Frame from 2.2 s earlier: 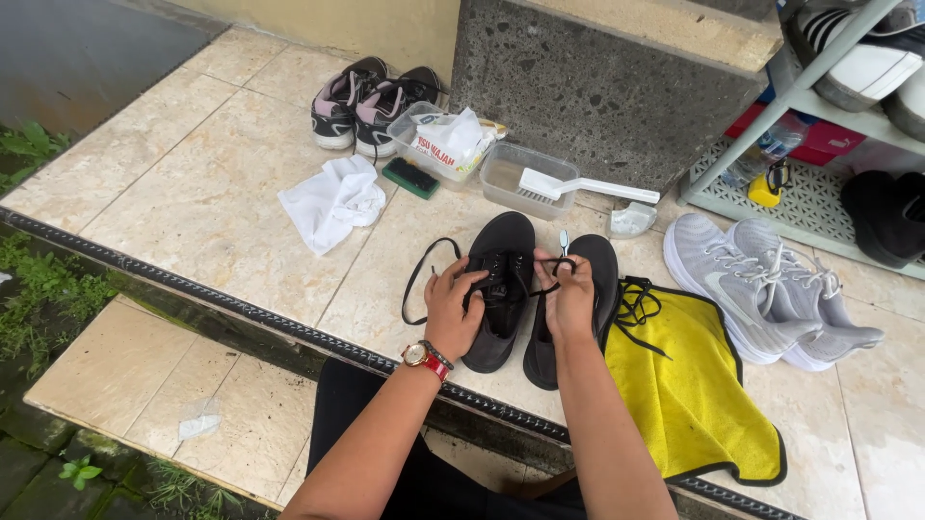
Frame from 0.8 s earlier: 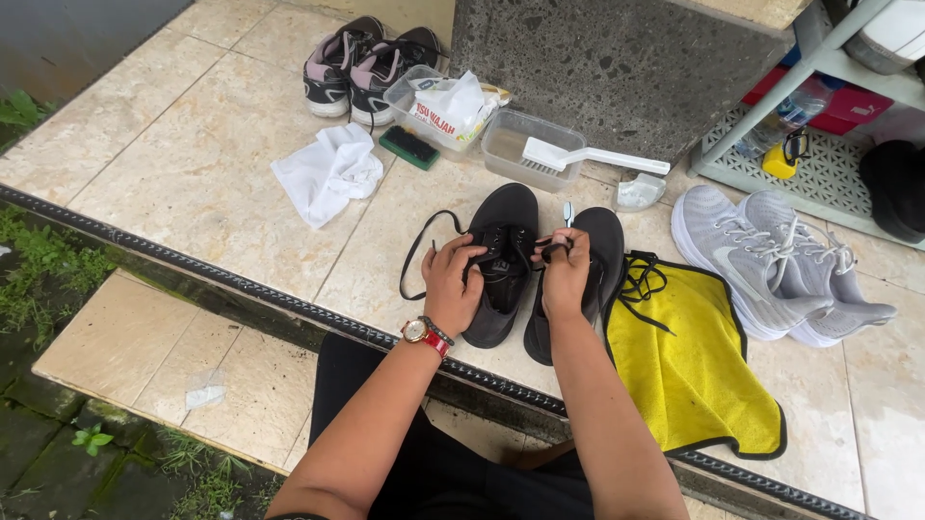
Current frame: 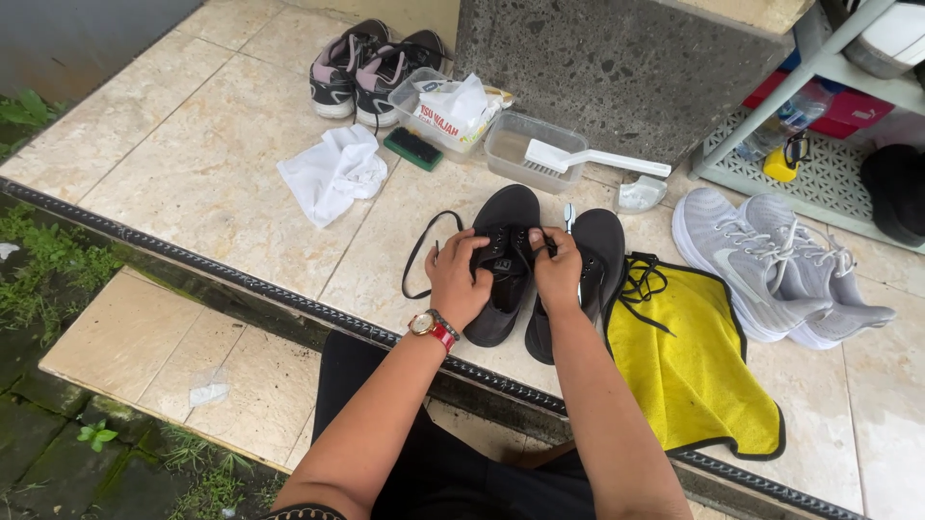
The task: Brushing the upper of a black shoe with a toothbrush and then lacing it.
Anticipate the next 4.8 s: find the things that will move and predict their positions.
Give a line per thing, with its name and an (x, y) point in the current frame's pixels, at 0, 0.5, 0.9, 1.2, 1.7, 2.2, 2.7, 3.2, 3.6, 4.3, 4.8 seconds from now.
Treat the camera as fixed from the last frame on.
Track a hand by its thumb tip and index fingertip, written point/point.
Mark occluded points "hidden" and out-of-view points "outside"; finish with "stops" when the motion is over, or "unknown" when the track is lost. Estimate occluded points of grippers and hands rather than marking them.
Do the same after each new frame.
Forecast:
left hand: (481, 267)/(487, 242) (494, 250)/(495, 220) (491, 247)/(493, 225) (493, 250)/(495, 236) (491, 255)/(492, 244) (494, 255)/(491, 243) (494, 253)/(496, 248) (497, 255)/(500, 236) (498, 254)/(501, 236) (499, 252)/(498, 237) (488, 238)/(492, 231)
right hand: (535, 233)/(533, 229) (559, 232)/(545, 235) (548, 233)/(541, 234) (550, 235)/(544, 236) (555, 246)/(550, 247) (551, 246)/(543, 248) (549, 246)/(538, 248) (558, 236)/(554, 224) (618, 234)/(621, 226) (656, 240)/(652, 236) (544, 234)/(561, 203)

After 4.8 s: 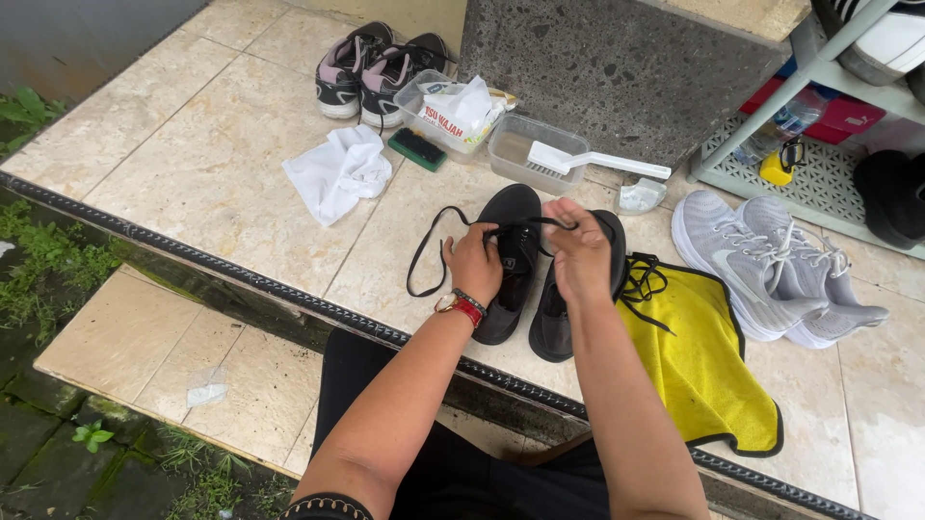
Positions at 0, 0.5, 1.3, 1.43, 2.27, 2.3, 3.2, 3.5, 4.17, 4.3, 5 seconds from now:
black shoelace: (513, 233) (506, 234) (499, 238) (499, 239) (497, 239) (497, 239) (493, 240) (499, 243) (501, 242) (490, 239) (482, 237)
left hand: (490, 238)/(494, 232) (486, 238)/(490, 229) (486, 237)/(488, 229) (485, 237)/(487, 229) (478, 232)/(490, 231) (475, 231)/(489, 229) (451, 235)/(462, 226) (498, 244)/(492, 245) (487, 241)/(488, 237) (461, 231)/(462, 232) (454, 231)/(450, 220)
right hand: (547, 234)/(563, 204) (518, 234)/(519, 227) (501, 247)/(505, 240) (501, 251)/(503, 245) (506, 239)/(504, 240) (506, 239)/(504, 239) (513, 257)/(530, 236) (514, 257)/(527, 237) (523, 253)/(534, 238) (529, 251)/(539, 237) (539, 246)/(552, 230)

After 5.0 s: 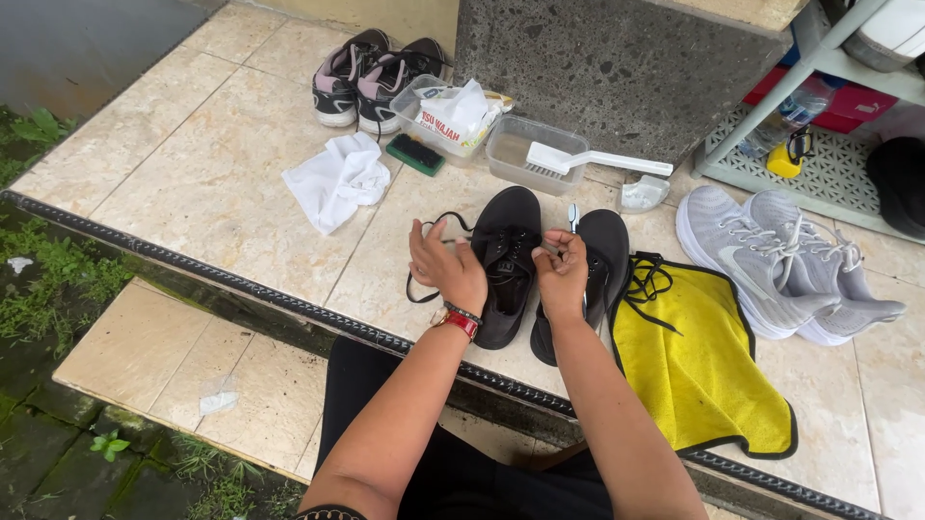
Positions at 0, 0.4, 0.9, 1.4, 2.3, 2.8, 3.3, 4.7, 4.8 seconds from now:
black shoelace: (480, 241) (492, 243) (498, 244) (499, 248) (501, 243) (497, 245) (489, 243) (477, 242) (475, 241)
left hand: (452, 236)/(447, 226) (483, 236)/(488, 237) (485, 237)/(486, 244) (482, 237)/(483, 245) (473, 236)/(474, 244) (470, 235)/(470, 231) (470, 233)/(466, 239) (469, 239)/(466, 246) (464, 239)/(463, 240)
right hand: (539, 249)/(552, 232) (535, 246)/(540, 227) (533, 248)/(530, 250) (521, 262)/(521, 252) (531, 240)/(527, 225) (527, 251)/(530, 234) (517, 272)/(536, 230) (527, 273)/(533, 249) (526, 273)/(533, 250)

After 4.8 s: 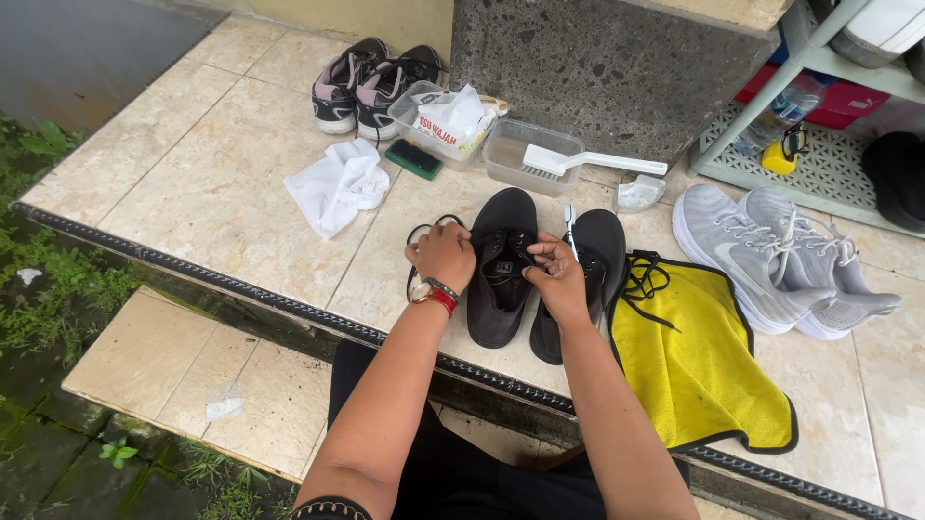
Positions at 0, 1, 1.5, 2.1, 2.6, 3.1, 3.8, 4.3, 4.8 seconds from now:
black shoelace: (474, 243) (455, 248) (457, 244) (454, 241) (462, 217) (489, 206) (515, 204) (468, 234) (468, 234)
left hand: (462, 240)/(461, 241) (439, 203)/(428, 199) (446, 221)/(442, 220) (442, 210)/(433, 206) (448, 161)/(444, 164) (485, 98)/(505, 88) (543, 107)/(544, 92) (477, 234)/(475, 240) (489, 219)/(474, 219)

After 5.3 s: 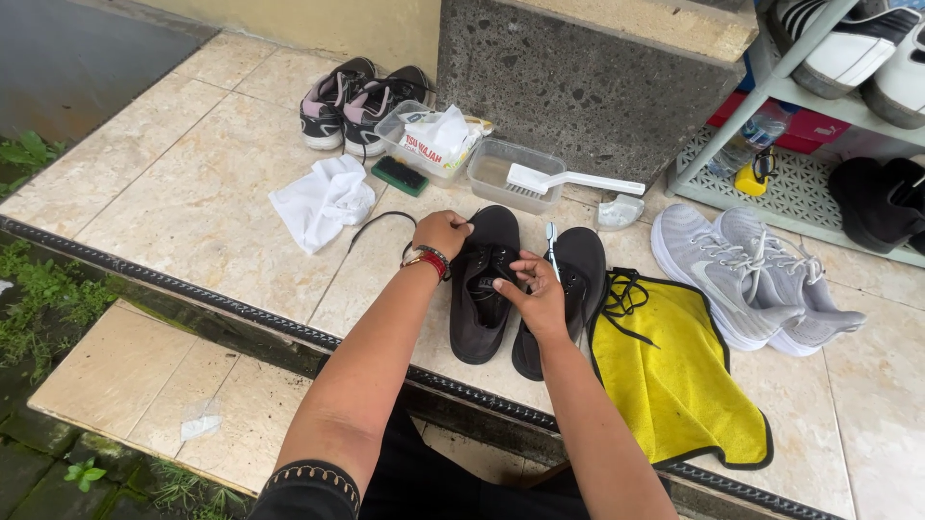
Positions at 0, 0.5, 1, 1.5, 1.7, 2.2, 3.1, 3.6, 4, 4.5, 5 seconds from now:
black shoelace: (452, 247) (445, 247) (443, 252) (443, 255) (444, 256) (445, 256) (457, 255) (481, 253) (482, 254) (495, 258) (492, 257)
left hand: (469, 227)/(464, 225) (475, 232)/(485, 232) (471, 247)/(481, 248) (501, 258)/(499, 258) (501, 265)/(496, 268) (500, 265)/(496, 271) (502, 261)/(500, 259) (492, 263)/(497, 259) (491, 257)/(494, 259) (493, 259)/(492, 257) (485, 249)/(471, 241)
right hand: (496, 283)/(512, 267) (499, 281)/(508, 262) (504, 264)/(504, 255) (520, 265)/(517, 258) (519, 264)/(517, 256) (520, 265)/(515, 257) (514, 257)/(512, 252) (565, 242)/(560, 238) (517, 267)/(518, 264) (579, 237)/(577, 241) (531, 259)/(529, 258)

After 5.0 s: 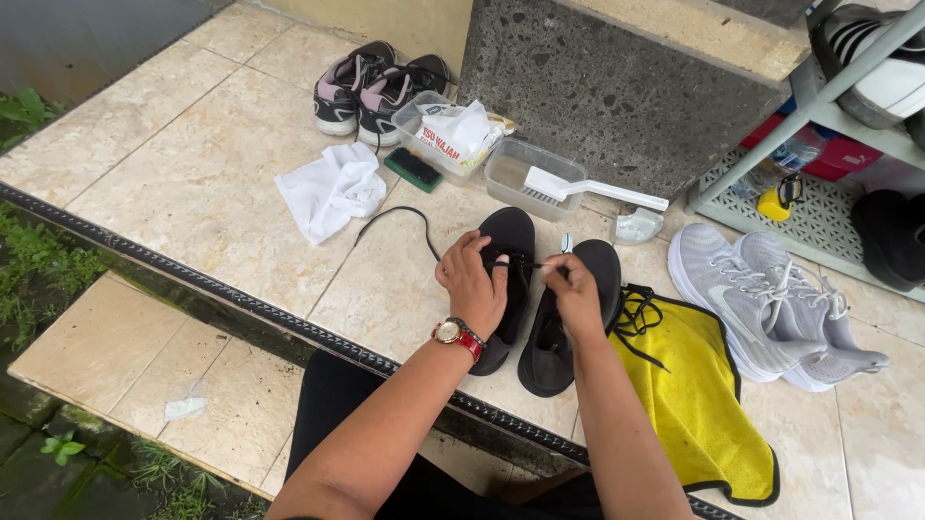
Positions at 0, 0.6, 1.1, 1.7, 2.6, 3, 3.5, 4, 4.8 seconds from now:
left hand: (502, 255)/(488, 245) (503, 255)/(490, 242) (498, 259)/(492, 245) (496, 265)/(500, 254) (498, 270)/(504, 251) (495, 271)/(500, 249) (496, 280)/(497, 250) (487, 276)/(493, 251) (478, 263)/(479, 249)
right hand: (547, 267)/(544, 266) (524, 275)/(525, 264) (556, 268)/(549, 266) (559, 270)/(560, 264) (535, 265)/(532, 264) (557, 267)/(553, 272) (533, 268)/(533, 251) (545, 267)/(538, 265) (550, 266)/(550, 268)

